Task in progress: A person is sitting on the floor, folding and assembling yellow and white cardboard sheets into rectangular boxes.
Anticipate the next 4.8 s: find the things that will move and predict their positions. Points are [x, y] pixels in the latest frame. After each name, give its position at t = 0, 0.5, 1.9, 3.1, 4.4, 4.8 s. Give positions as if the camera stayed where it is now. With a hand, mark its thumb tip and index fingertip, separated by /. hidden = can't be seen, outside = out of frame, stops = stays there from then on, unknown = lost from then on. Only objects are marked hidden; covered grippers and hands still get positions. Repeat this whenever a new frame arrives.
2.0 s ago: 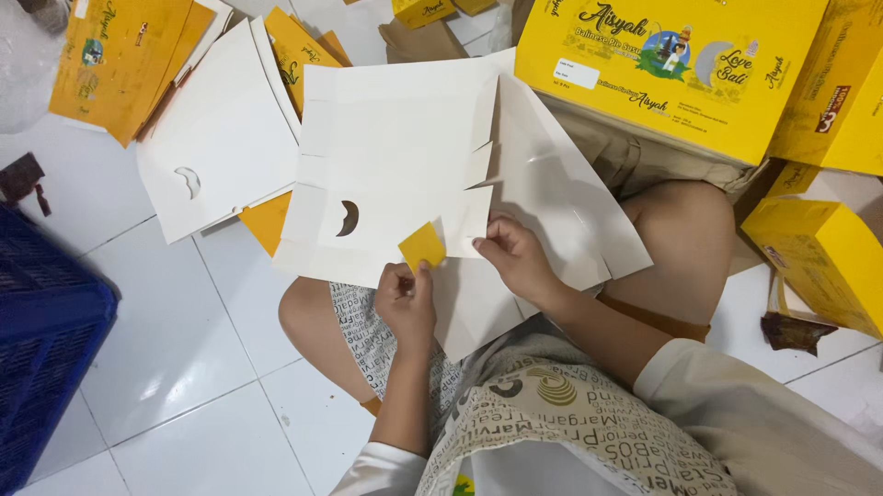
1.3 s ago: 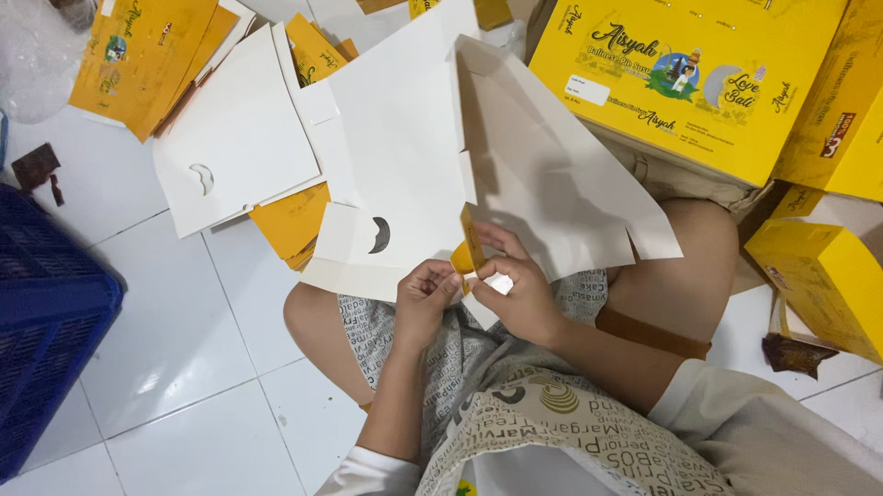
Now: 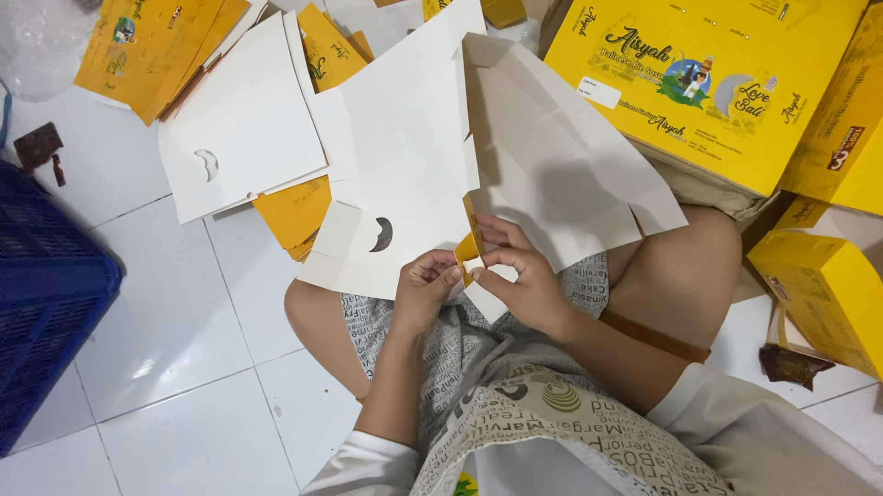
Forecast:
yellow and white cardboard box blank: [397, 158] [396, 159] [403, 186] [376, 198] [434, 194] [427, 196]
left hand: [469, 272]/[465, 265] [473, 258]/[472, 254] [481, 266]/[475, 256] [352, 319]/[350, 315] [471, 293]/[469, 300] [463, 269]/[465, 267]
right hand: [472, 279]/[472, 275] [476, 267]/[481, 268] [478, 265]/[488, 275] [501, 106]/[498, 105] [526, 233]/[526, 244] [490, 257]/[502, 258]

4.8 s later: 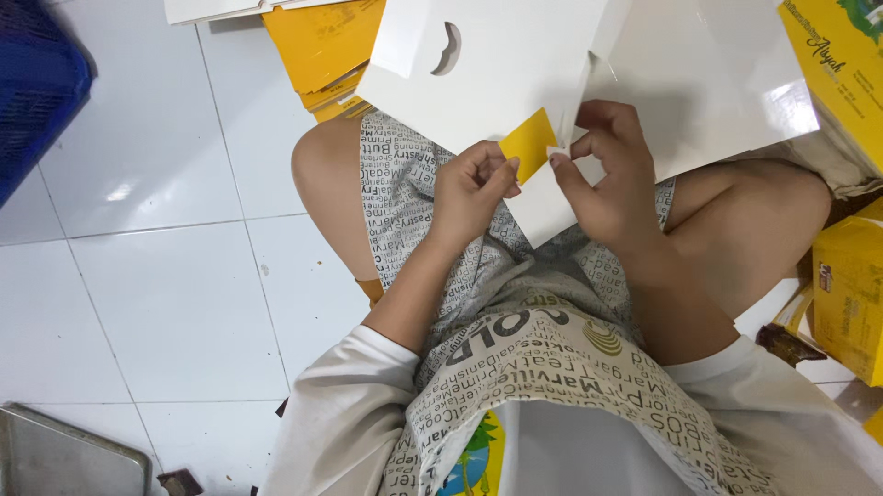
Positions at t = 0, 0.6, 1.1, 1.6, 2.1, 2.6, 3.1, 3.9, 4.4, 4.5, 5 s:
yellow and white cardboard box blank: [504, 62] [499, 61] [497, 64] [496, 59] [497, 56] [533, 57] [411, 85] [534, 83] [484, 101] [480, 100] [478, 110]
left hand: [514, 169]/[517, 168] [537, 162]/[538, 156] [545, 166]/[540, 156] [528, 167]/[532, 149] [539, 164]/[538, 148] [553, 201]/[557, 194] [481, 133]/[464, 105] [529, 161]/[538, 155] [513, 153]/[520, 141] [512, 151]/[521, 138] [516, 170]/[530, 168]
right hand: [561, 163]/[574, 169] [552, 160]/[554, 170] [545, 165]/[552, 170] [540, 169]/[557, 161] [533, 172]/[540, 167] [600, 91]/[643, 24] [528, 186]/[519, 142] [602, 158]/[613, 162] [556, 164]/[553, 186] [537, 166]/[544, 179] [533, 206]/[541, 188]

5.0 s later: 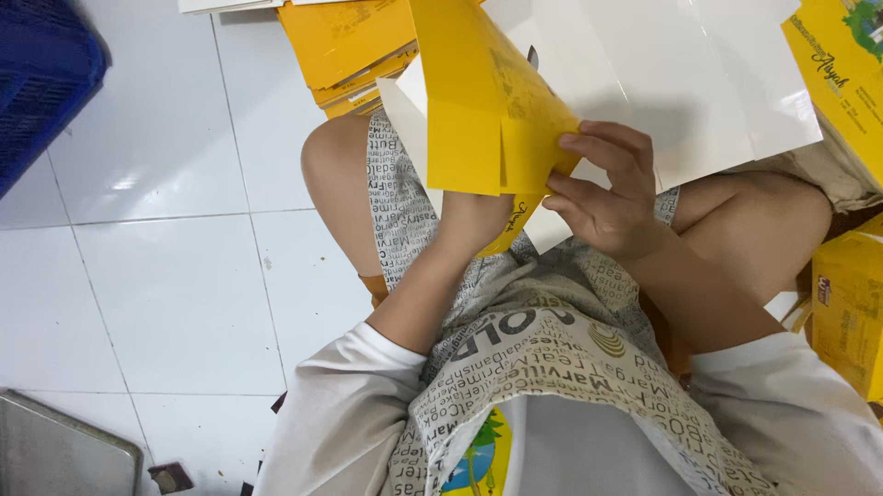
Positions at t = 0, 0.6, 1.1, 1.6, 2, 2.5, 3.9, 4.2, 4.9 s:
yellow and white cardboard box blank: [490, 110] [506, 99] [497, 102] [514, 87] [518, 85] [535, 103] [492, 54] [421, 80] [431, 96]
left hand: [524, 171]/[538, 169] [527, 172]/[547, 197] [481, 170]/[563, 160] [491, 158]/[504, 142] [474, 149]/[478, 117] [556, 174]/[564, 156] [525, 183]/[546, 168] [511, 155]/[508, 156] [521, 165]/[523, 152]
right hand: [541, 205]/[548, 188] [553, 177]/[587, 111] [519, 175]/[546, 156] [517, 194]/[526, 179] [553, 181]/[562, 188] [577, 165]/[589, 175] [579, 153]/[573, 147] [578, 151]/[573, 152] [555, 167]/[555, 172]

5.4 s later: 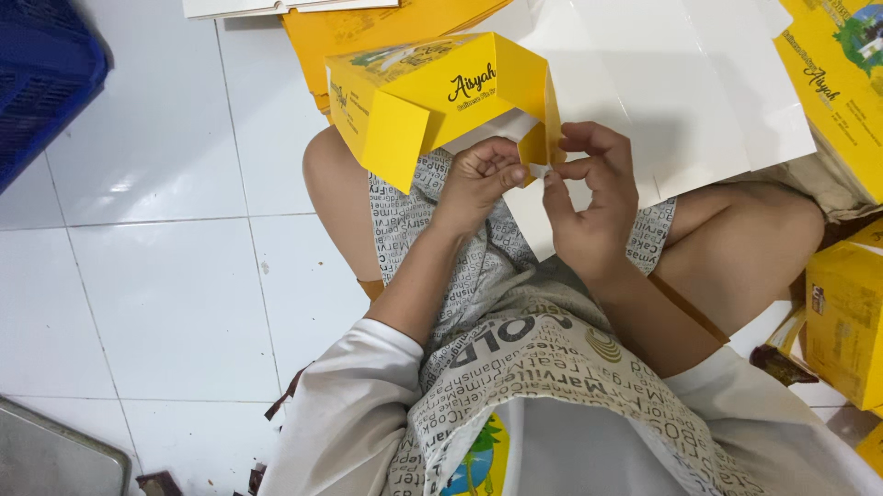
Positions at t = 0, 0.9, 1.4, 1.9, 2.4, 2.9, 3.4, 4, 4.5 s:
yellow and white cardboard box blank: [439, 99] [386, 118] [429, 121] [475, 124] [477, 105] [489, 112] [517, 95] [554, 101] [550, 108]
left hand: [529, 174]/[529, 161] [487, 162]/[476, 126] [503, 153]/[507, 129] [546, 142]/[570, 130] [545, 172]/[553, 136] [560, 190]/[566, 169] [488, 131]/[523, 135] [585, 167]/[589, 161] [573, 210]/[575, 196]
right hand: [556, 175]/[554, 181] [480, 203]/[496, 131] [498, 177]/[532, 147] [562, 154]/[568, 180] [557, 169]/[573, 153] [494, 219]/[510, 142] [585, 160]/[576, 154] [610, 161]/[614, 179] [607, 174]/[635, 156]

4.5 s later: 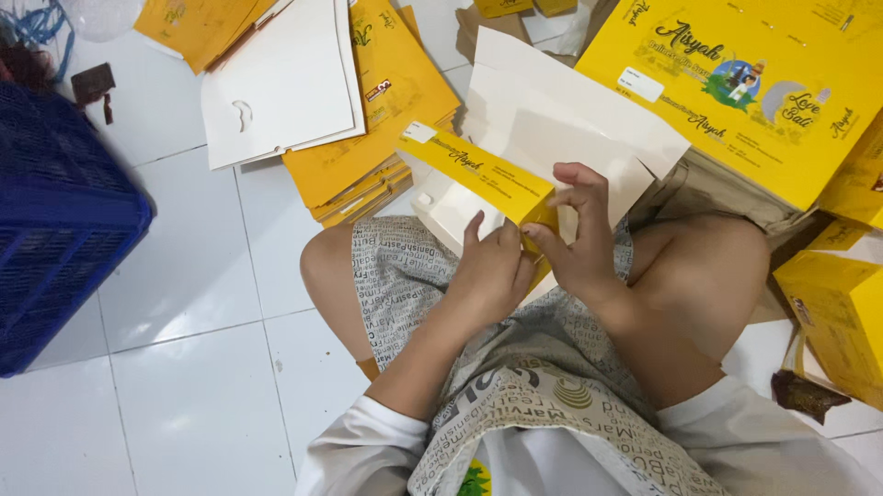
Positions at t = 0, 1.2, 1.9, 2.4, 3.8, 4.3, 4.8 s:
yellow and white cardboard box blank: [566, 131] [532, 176] [512, 129] [483, 138] [398, 186] [381, 191] [348, 201]
left hand: [522, 261]/[524, 250] [492, 306]/[490, 253] [509, 243]/[519, 228] [549, 313]/[559, 261] [407, 305]/[408, 291] [400, 303]/[406, 301] [419, 301]/[410, 284]

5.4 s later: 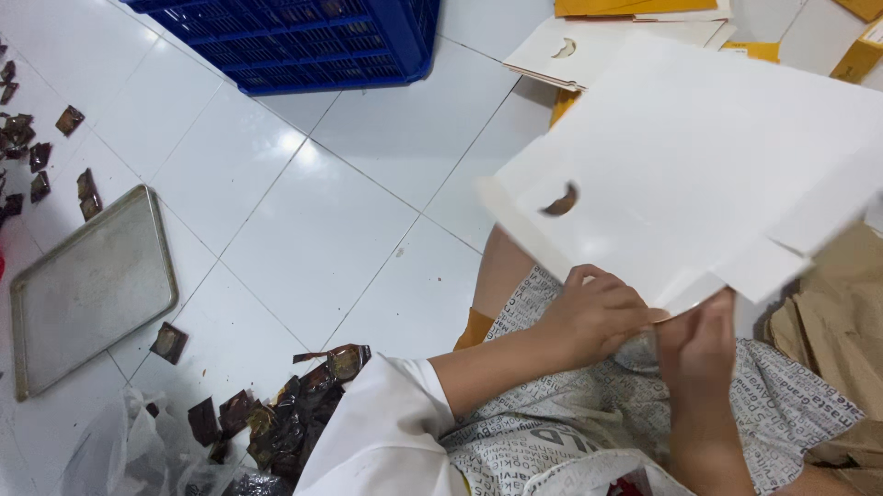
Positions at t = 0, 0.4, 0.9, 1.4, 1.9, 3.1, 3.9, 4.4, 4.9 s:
yellow and white cardboard box blank: [683, 172] [741, 237] [780, 269] [794, 293] [843, 293] [733, 290] [763, 306] [740, 311] [713, 301]
left hand: [645, 330]/[661, 317] [663, 356]/[708, 311] [691, 355]/[697, 355] [687, 366]/[700, 369] [710, 357]/[708, 363] [666, 350]/[707, 357] [738, 371]/[757, 369] [730, 372]/[763, 363] [691, 313]/[695, 324]
right hand: [713, 302]/[686, 283] [731, 350]/[735, 335] [794, 363]/[770, 363] [801, 375]/[789, 388] [854, 400]/[852, 403] [708, 377]/[763, 352] [768, 372]/[765, 392] [772, 375]/[769, 383] [689, 393]/[762, 356]

